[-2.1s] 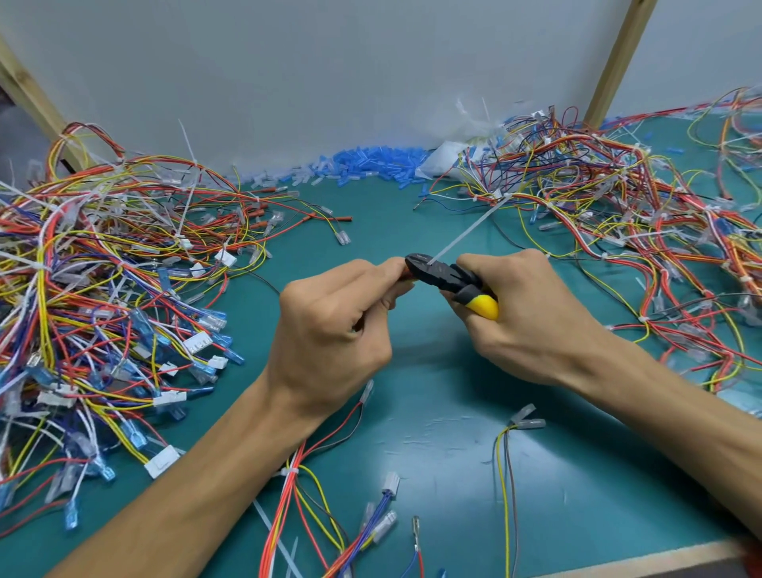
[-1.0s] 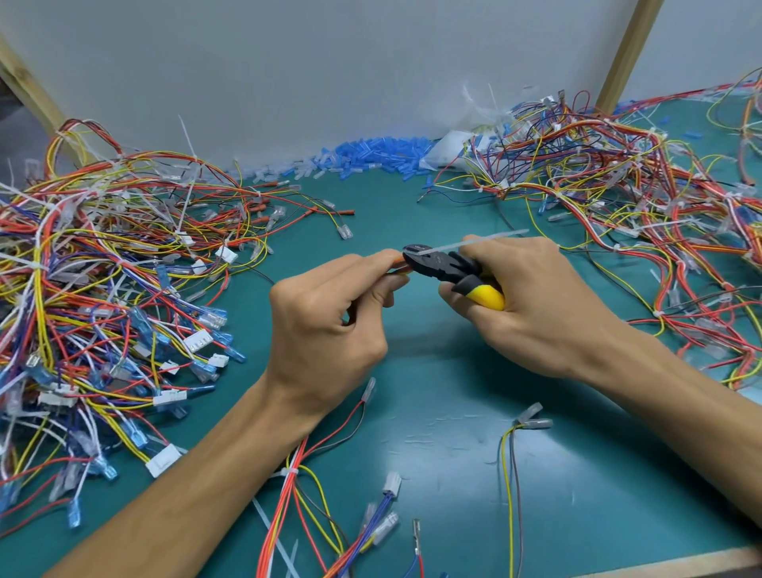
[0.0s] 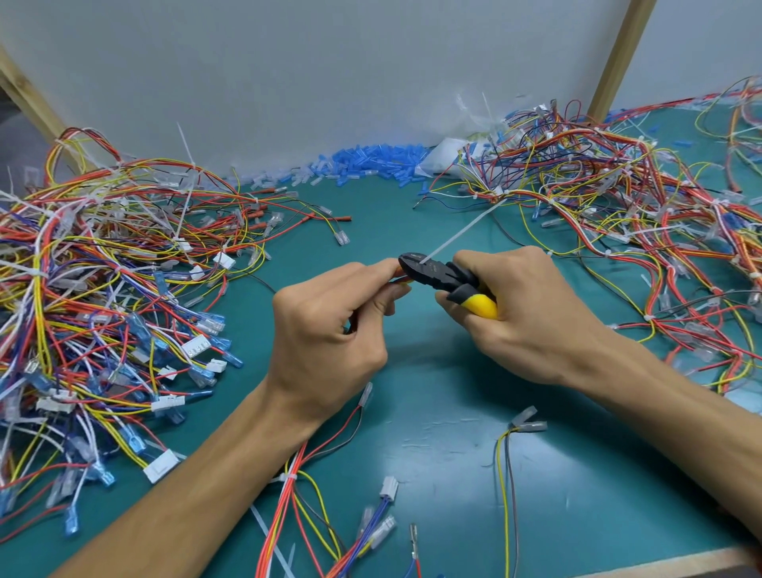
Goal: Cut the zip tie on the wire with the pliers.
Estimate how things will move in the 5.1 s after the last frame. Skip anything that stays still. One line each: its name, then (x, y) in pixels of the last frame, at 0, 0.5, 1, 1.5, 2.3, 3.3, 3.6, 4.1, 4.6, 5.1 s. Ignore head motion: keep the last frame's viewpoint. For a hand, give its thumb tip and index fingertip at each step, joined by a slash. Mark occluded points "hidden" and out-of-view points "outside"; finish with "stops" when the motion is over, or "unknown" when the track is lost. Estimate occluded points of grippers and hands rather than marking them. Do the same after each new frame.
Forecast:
yellow and black cutting pliers: (458, 288) (460, 291) (458, 293) (465, 284) (458, 300) (480, 263) (491, 258) (494, 256) (500, 258) (541, 222)
multicolored wire harness with zip ties: (289, 477) (290, 476) (290, 478) (287, 474) (294, 479) (289, 475) (290, 469) (298, 470) (332, 463) (361, 407)
left hand: (384, 276)/(397, 268) (382, 278)/(394, 275) (382, 278)/(397, 271) (372, 267)/(383, 264) (376, 286)/(397, 279) (383, 261)/(389, 261) (370, 242)/(372, 236) (364, 253)/(378, 261) (382, 262)/(393, 261) (412, 315)/(411, 301)
right hand: (443, 297)/(476, 304) (434, 293)/(461, 304) (427, 306)/(482, 318) (437, 290)/(472, 294) (428, 302)/(453, 311) (447, 282)/(463, 285) (455, 262)/(438, 244) (460, 275)/(447, 252) (452, 257)/(455, 280) (494, 222)/(476, 192)

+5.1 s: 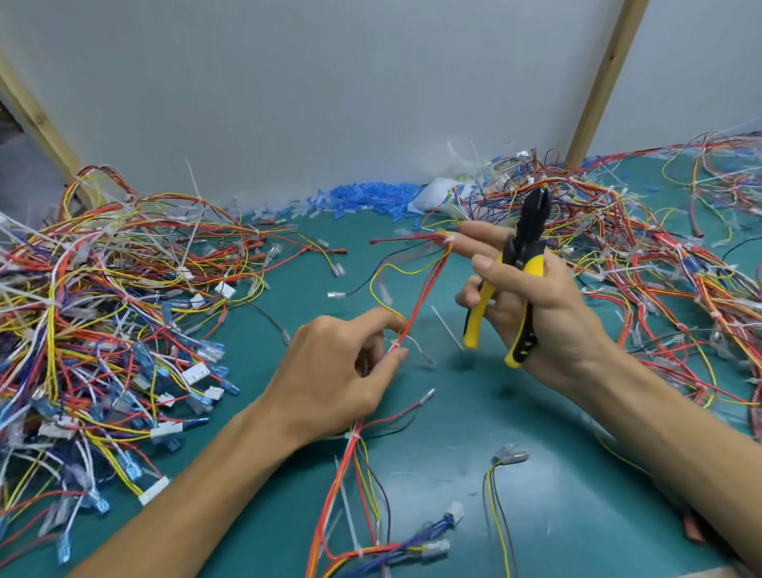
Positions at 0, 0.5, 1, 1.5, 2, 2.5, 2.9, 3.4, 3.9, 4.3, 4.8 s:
yellow and black cutting pliers: (520, 265) (526, 261) (456, 321) (467, 322) (462, 332) (494, 286) (490, 286) (482, 298) (472, 294) (440, 312) (436, 320)
multicolored wire harness with zip ties: (354, 435) (341, 418) (333, 400) (323, 420) (323, 421) (389, 424) (395, 416) (376, 385) (381, 389) (383, 390) (389, 394)
left hand: (403, 347)/(402, 334) (393, 333)/(400, 328) (380, 315)/(389, 300) (394, 312)/(374, 321) (385, 305)/(366, 326) (385, 307)/(397, 318) (378, 304)/(393, 306) (336, 279)/(354, 279) (341, 281)/(360, 281) (343, 282)/(355, 282) (351, 288)/(360, 286)
right hand: (478, 263)/(462, 235) (484, 261)/(474, 250) (422, 325)/(433, 324) (423, 330)/(445, 340) (425, 337)/(443, 348) (450, 297)/(459, 310) (451, 279)/(454, 301) (426, 318)/(465, 302) (412, 333)/(461, 294) (419, 334)/(429, 320) (414, 348)/(426, 329)

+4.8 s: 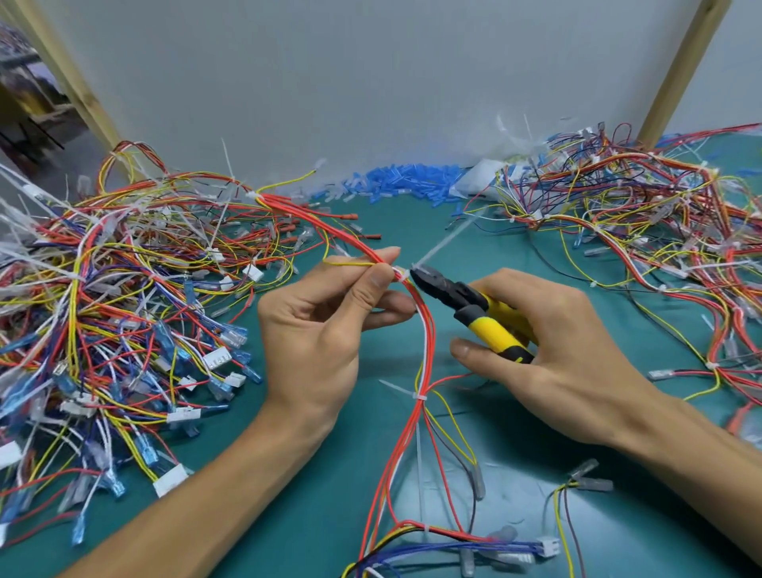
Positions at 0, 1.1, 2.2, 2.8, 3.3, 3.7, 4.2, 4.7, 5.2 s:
yellow and black cutting pliers: (480, 315) (474, 317) (481, 322) (484, 325) (483, 324) (477, 327) (482, 323) (483, 327) (487, 330)
multicolored wire harness with zip ties: (420, 397) (403, 399) (409, 403) (412, 399) (406, 406) (394, 404) (397, 400) (400, 408) (405, 416)
left hand: (382, 273)/(393, 271) (425, 300)/(395, 260) (431, 301)/(418, 351) (443, 307)/(406, 274) (432, 305)/(417, 279) (419, 302)/(410, 294) (420, 295)/(410, 313) (419, 298)/(413, 316) (428, 303)/(422, 321)
right hand: (452, 345)/(467, 325) (452, 351)/(480, 365) (443, 346)/(455, 364) (459, 354)/(487, 382) (458, 350)/(483, 383) (453, 364)/(482, 384) (454, 346)/(471, 369) (458, 354)/(466, 361) (463, 359)/(509, 365)

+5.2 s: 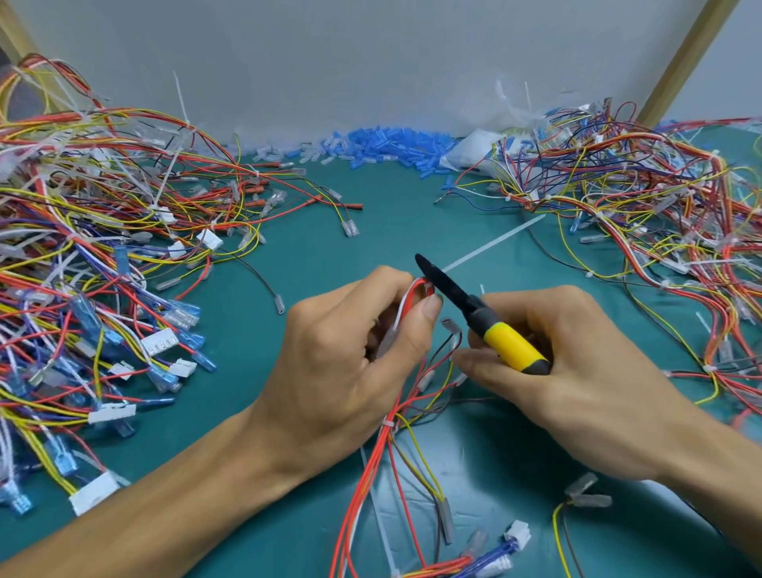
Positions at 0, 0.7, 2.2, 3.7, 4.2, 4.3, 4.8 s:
yellow and black cutting pliers: (488, 325) (495, 339) (490, 335) (493, 352) (491, 339) (491, 339) (496, 359)
multicolored wire harness with zip ties: (388, 423) (384, 426) (388, 426) (386, 445) (383, 436) (383, 437) (387, 460)
left hand: (422, 291)/(412, 311) (428, 299)/(408, 320) (426, 289)/(422, 311) (419, 307)/(410, 326) (420, 294)/(411, 310) (419, 296)/(415, 309) (424, 314)/(410, 333)
right hand: (459, 358)/(510, 367) (500, 397)/(511, 370) (470, 391)/(478, 370) (508, 374)/(494, 378) (511, 374)/(499, 346) (515, 373)/(501, 343) (503, 375)/(516, 373)

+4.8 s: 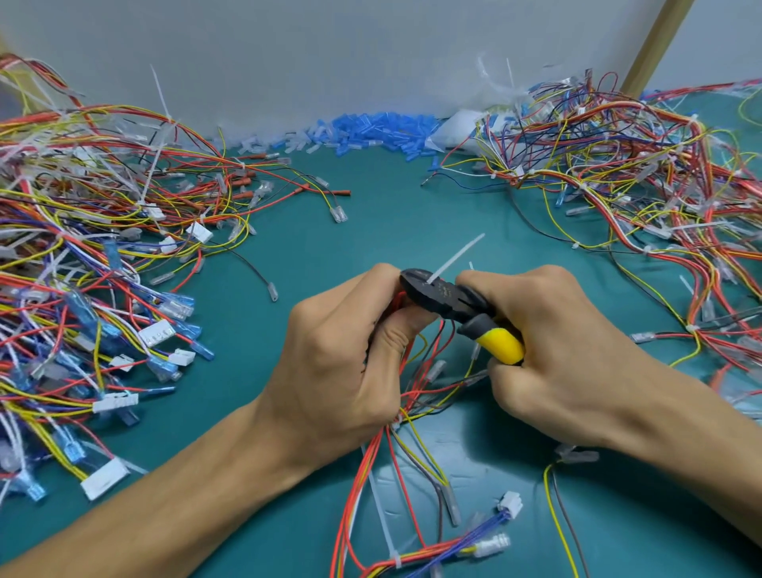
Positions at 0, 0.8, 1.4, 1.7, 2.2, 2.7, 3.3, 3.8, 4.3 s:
yellow and black cutting pliers: (481, 327) (479, 317) (507, 270) (474, 306) (479, 300) (478, 306) (471, 315) (469, 317) (482, 289)
multicolored wire harness with zip ties: (382, 429) (380, 421) (379, 387) (377, 388) (378, 391) (380, 398) (379, 399) (378, 409) (361, 326)
left hand: (411, 289)/(400, 309) (410, 283)/(412, 292) (407, 268)/(402, 293) (406, 264)/(410, 278) (411, 267)/(410, 286) (414, 271)/(416, 292) (405, 265)/(420, 280) (406, 267)/(420, 298) (339, 223)/(355, 229)
right hand: (488, 341)/(501, 338) (491, 337)/(498, 323) (503, 327)/(511, 291) (487, 339)/(498, 315) (497, 334)/(503, 314) (495, 343)/(495, 325) (486, 345)/(485, 333) (480, 345)/(488, 334) (494, 337)/(487, 308)

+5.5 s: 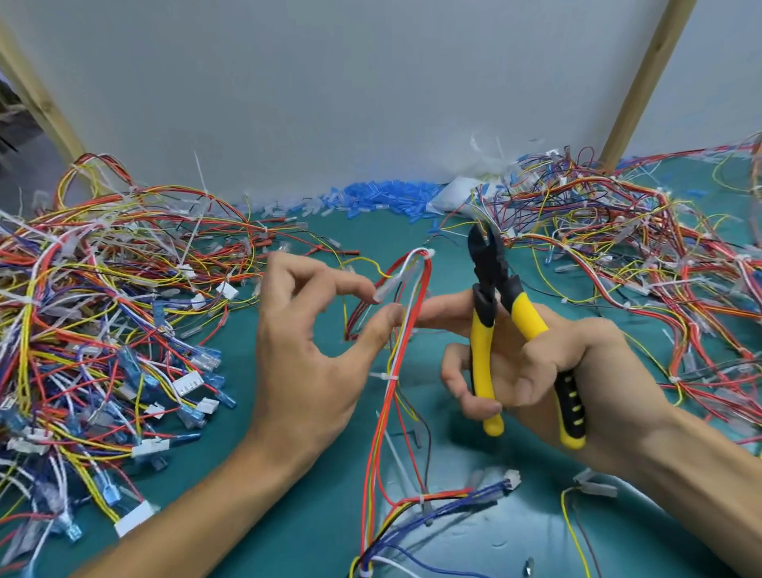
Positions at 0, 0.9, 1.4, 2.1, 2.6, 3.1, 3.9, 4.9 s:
yellow and black cutting pliers: (506, 322) (517, 315) (619, 255) (517, 315) (546, 285) (615, 243) (625, 238) (505, 318)
multicolored wire harness with zip ties: (391, 378) (390, 442) (378, 447) (389, 415) (390, 476) (377, 395) (412, 395) (390, 340)
left hand: (392, 305)/(374, 295) (429, 396)/(479, 344) (399, 396)/(443, 368) (422, 369)/(411, 385) (451, 436)/(443, 456) (413, 345)/(418, 369) (430, 375)/(431, 360) (387, 322)/(385, 300)
right hand: (509, 388)/(433, 335) (531, 378)/(430, 315) (614, 287)/(528, 221) (511, 381)/(450, 336) (563, 349)/(446, 282) (585, 322)/(529, 221) (582, 309)/(539, 209) (458, 335)/(445, 332)

